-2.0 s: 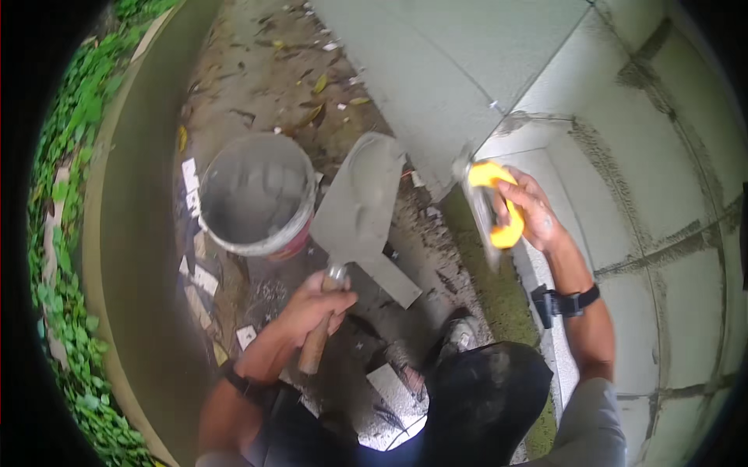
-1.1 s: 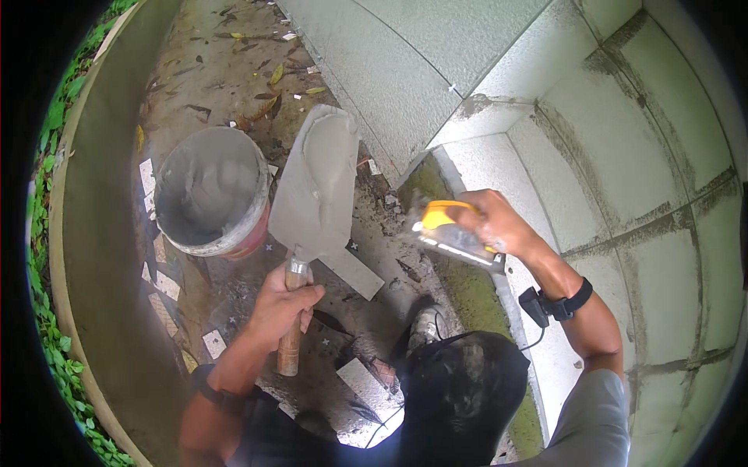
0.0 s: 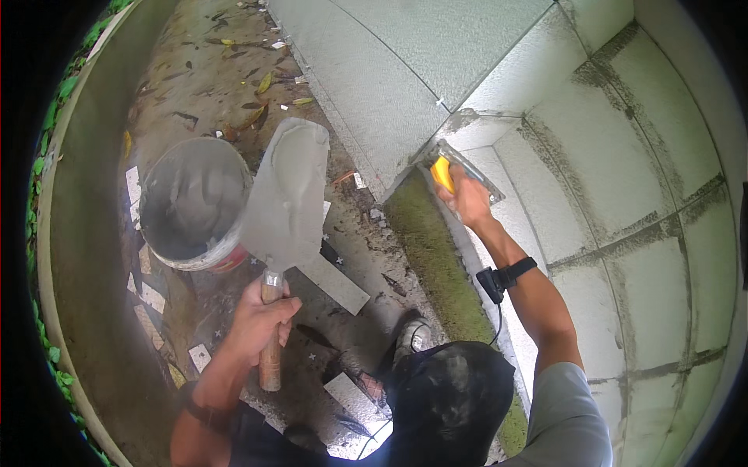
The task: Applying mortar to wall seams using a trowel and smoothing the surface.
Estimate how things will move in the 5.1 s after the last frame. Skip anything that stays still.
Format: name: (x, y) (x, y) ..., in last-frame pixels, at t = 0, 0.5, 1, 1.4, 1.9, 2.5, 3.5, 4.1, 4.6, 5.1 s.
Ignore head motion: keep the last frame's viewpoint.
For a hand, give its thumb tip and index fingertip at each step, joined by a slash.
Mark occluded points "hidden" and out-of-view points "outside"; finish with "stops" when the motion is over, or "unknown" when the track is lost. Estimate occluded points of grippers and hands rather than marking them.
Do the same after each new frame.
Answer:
metal trowel with wooden handle: (282, 225) (288, 224) (290, 226) (294, 222) (300, 214) (304, 210) (319, 209) (309, 200) (299, 196) (311, 195)
grout float with yellow handle: (456, 174) (466, 161) (470, 144) (481, 140) (556, 99) (596, 41) (438, 157) (546, 78) hidden hidden
left hand: (299, 303)/(285, 293) (304, 304)/(290, 295) (304, 303)/(292, 294) (308, 304)/(296, 293) (309, 293)/(299, 284) (313, 287)/(303, 277) (330, 293)/(319, 284) (319, 291)/(309, 280) (308, 278)/(298, 270) (318, 274)/(308, 267)
right hand: (439, 185)/(452, 180) (452, 172)/(464, 165) (454, 157)/(469, 147) (465, 152)/(479, 143) (543, 111)/(548, 102) (592, 37)/(600, 48) (418, 137)/(460, 163) (533, 78)/(543, 88) unknown

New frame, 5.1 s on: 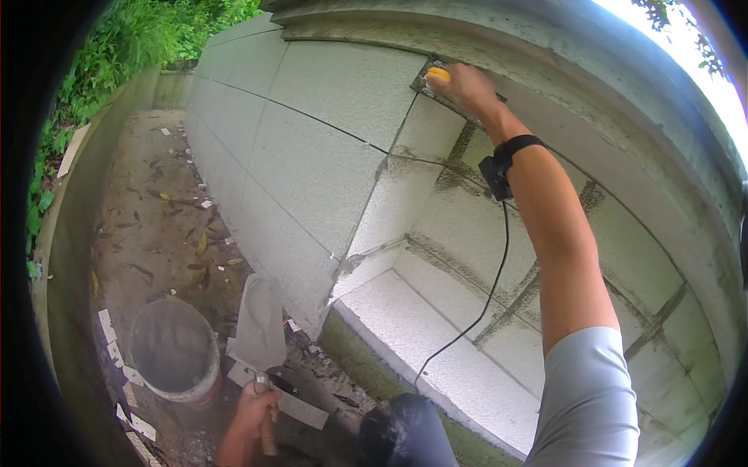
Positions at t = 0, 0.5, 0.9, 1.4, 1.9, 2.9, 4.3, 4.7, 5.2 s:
metal trowel with wooden handle: (259, 341) (259, 344) (263, 345) (260, 344) (264, 347) (274, 352) stops
grout float with yellow handle: (442, 83) (436, 99) (458, 124) (430, 86) (416, 112) (411, 109) (422, 147) (439, 124) (416, 128)
left hand: (279, 394)/(270, 391) (280, 397)/(272, 394) (282, 400)/(274, 396) (278, 398)/(270, 393) (282, 399)/(273, 395) (290, 407)/(282, 400) stops
right hand: (430, 81)/(448, 82) (424, 101)/(444, 104) (446, 127)/(465, 127) (420, 77)/(440, 84) (407, 117)/(428, 119) (404, 105)/(423, 113) (416, 151)/(435, 151) (447, 96)/(438, 112) (407, 128)/(428, 131)

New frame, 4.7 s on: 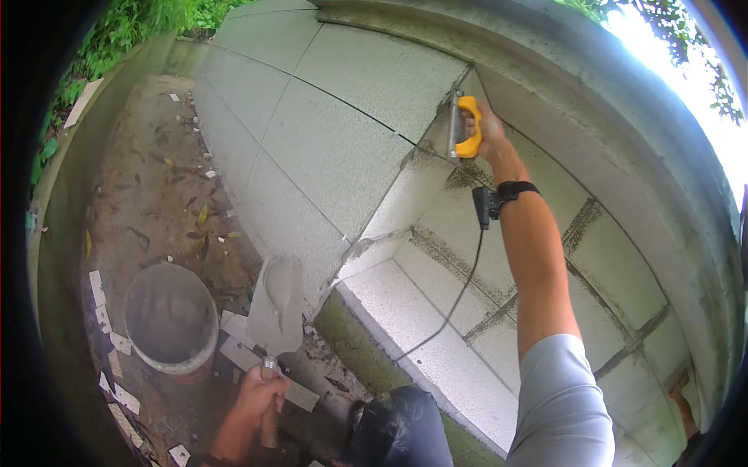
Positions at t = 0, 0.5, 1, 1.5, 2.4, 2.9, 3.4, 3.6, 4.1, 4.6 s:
metal trowel with wooden handle: (275, 325) (275, 323) (271, 324) (272, 327) (248, 315) (218, 313) (193, 341) (179, 388) (92, 382) (82, 249)
grout float with yellow handle: (464, 126) (443, 126) (452, 116) (391, 221) (300, 347) (271, 366) (274, 384) (284, 432) (174, 438) (153, 271)
left hand: (288, 384)/(279, 376) (290, 381)/(280, 374) (288, 384)/(277, 377) (288, 388)/(278, 381) (285, 366)/(282, 358) (268, 363)/(258, 353) (275, 393)/(258, 379) (292, 445)/(265, 427) (187, 463)/(167, 441) (143, 268)/(138, 283)
right hand: (476, 101)/(464, 114) (436, 125)/(454, 131) (444, 106)/(460, 119) (380, 229)/(397, 224) (280, 329)/(288, 323) (337, 237)/(326, 226) (397, 136)/(392, 137) (394, 152)/(387, 152) (334, 246)/(332, 246) (332, 270)/(335, 273)

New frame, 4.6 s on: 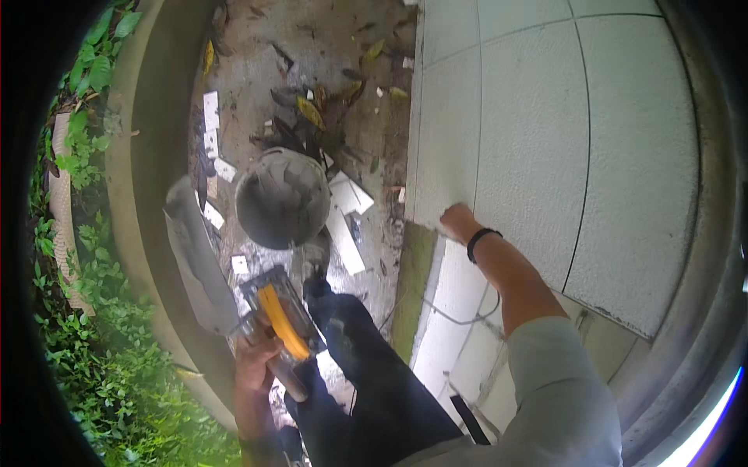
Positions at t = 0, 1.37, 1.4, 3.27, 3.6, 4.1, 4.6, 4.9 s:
metal trowel with wooden handle: (207, 274) (167, 194) (164, 195) (218, 4) (216, 2) (207, 19) (221, 4) (229, 5)
grout float with yellow handle: (283, 319) (215, 253) (213, 252) (280, 30) (282, 32) (282, 49) (290, 33) (294, 32)
left hand: (279, 344)/(269, 318) (208, 283)/(203, 258) (206, 280)/(201, 255) (303, 29)/(289, 36) (283, 24)/(268, 33) (274, 38)/(259, 49) (290, 23)/(271, 32) (301, 24)/(285, 33)
right hand: (451, 219)/(452, 221) (468, 247)/(469, 249) (467, 245)/(468, 247) (421, 73)/(423, 75) stops

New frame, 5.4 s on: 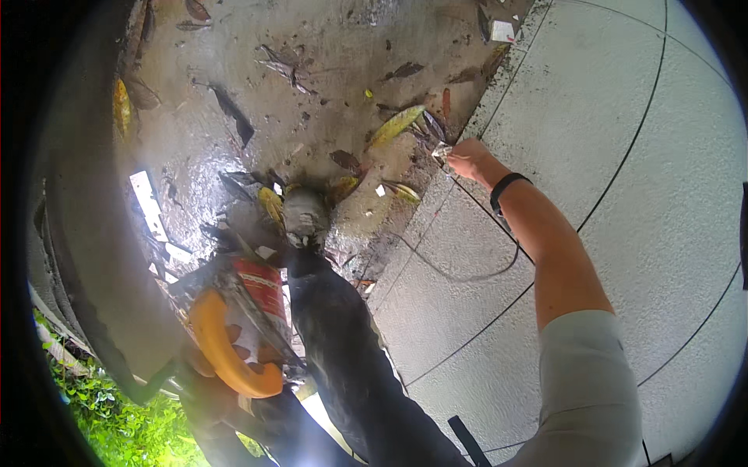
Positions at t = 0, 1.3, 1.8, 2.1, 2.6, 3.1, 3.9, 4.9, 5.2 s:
metal trowel with wooden handle: (105, 344) hidden hidden outside (280, 437) (229, 318) (363, 376) (487, 218) (467, 255)
grout float with yellow handle: (234, 336) hidden hidden hidden outside (247, 439) (273, 463) (404, 104) (390, 109)

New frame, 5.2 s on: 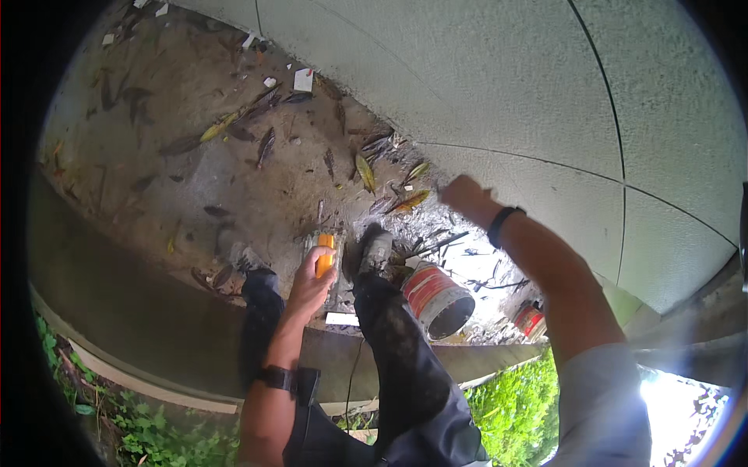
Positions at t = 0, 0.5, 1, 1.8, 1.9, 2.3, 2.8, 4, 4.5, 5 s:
metal trowel with wooden handle: (450, 187) (459, 164) (350, 173) (606, 240) (630, 212) hidden (501, 16) (334, 82) (286, 102) (302, 69)
grout float with yellow handle: (325, 253) (327, 247) (317, 255) (285, 281) (245, 281) (94, 338) (120, 375) (102, 252) (96, 241) (84, 234)
left hand: (336, 271)/(334, 256) (338, 265)/(336, 248) (329, 269)/(325, 253) (302, 299)/(293, 270) (264, 305)/(249, 274) (112, 359)/(97, 324) (129, 379)/(120, 359) (117, 281)/(118, 255) (108, 262)/(107, 236) (96, 254)/(94, 229)
right hand: (451, 198)/(453, 199) (467, 188)/(473, 194) (398, 222)/(399, 215) (588, 352)/(605, 314) (599, 349)/(618, 307) unknown

